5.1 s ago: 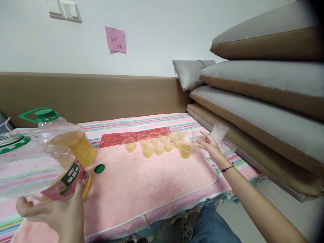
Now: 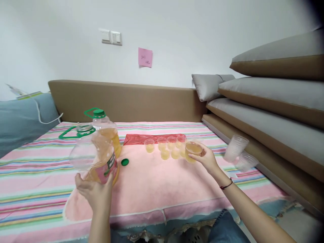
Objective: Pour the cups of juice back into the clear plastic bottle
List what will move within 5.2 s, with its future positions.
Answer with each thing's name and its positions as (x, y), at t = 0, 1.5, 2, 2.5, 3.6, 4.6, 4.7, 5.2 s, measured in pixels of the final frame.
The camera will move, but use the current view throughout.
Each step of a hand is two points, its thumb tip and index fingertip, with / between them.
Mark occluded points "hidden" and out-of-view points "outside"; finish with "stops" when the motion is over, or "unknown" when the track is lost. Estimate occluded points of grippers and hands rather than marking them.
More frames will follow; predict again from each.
clear plastic cup: (192, 151) (97, 134) (94, 135) (95, 135) (92, 131) (91, 130) (92, 130) (89, 128)
right hand: (187, 154)/(190, 143) (87, 137)/(96, 123) (83, 138)/(92, 124) (85, 138)/(92, 125) (85, 138)/(86, 125) (84, 139)/(85, 124) (85, 139)/(86, 124) (81, 139)/(85, 124)

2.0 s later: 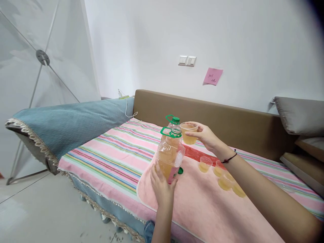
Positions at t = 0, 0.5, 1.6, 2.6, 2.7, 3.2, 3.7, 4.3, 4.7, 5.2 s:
clear plastic cup: (189, 133) (190, 133) (190, 130) (190, 129) (190, 129) (189, 127) (189, 125) (188, 124) (187, 123) (184, 122)
right hand: (184, 133)/(185, 124) (184, 134)/(184, 124) (185, 134)/(182, 123) (185, 134)/(181, 123) (185, 134)/(181, 122) (184, 134)/(181, 123) (183, 133)/(181, 122) (184, 133)/(180, 122) (182, 132)/(179, 122) (183, 131)/(177, 122)

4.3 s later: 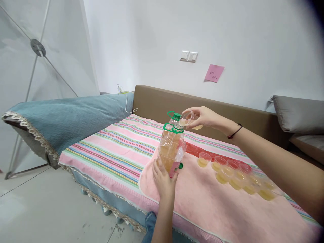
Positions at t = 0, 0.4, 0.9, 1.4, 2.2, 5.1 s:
clear plastic cup: (191, 119) (190, 118) (187, 117) (186, 120) (183, 124) outside

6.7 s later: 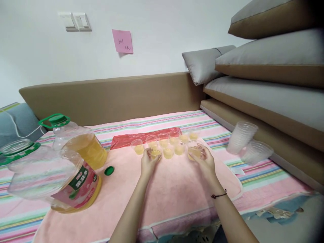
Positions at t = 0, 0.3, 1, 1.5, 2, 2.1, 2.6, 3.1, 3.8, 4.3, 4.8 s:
clear plastic cup: (195, 153) (188, 149) (181, 148) (178, 149) (177, 147) (176, 147) (175, 146) (176, 144) (177, 140) (182, 143) (226, 137)
clear plastic cup: (155, 155) (153, 153) (153, 152) (150, 158) (149, 163) (150, 165) (150, 168) (150, 168) (149, 168) (150, 169) (154, 167)
left hand: (160, 155)/(152, 150) (158, 152)/(150, 147) (158, 148)/(150, 142) (154, 154)/(144, 148) (155, 165)/(144, 155) (156, 167)/(145, 156) (155, 171)/(144, 158) (154, 171)/(142, 157) (153, 170)/(141, 157) (154, 171)/(142, 157) (161, 166)/(147, 154)
right hand: (190, 152)/(197, 144) (182, 150)/(188, 141) (175, 151)/(179, 140) (176, 152)/(178, 141) (177, 151)/(175, 141) (177, 151)/(175, 140) (178, 151)/(171, 141) (177, 149)/(168, 143) (176, 146)/(176, 136) (180, 148)/(183, 139) (220, 141)/(231, 136)

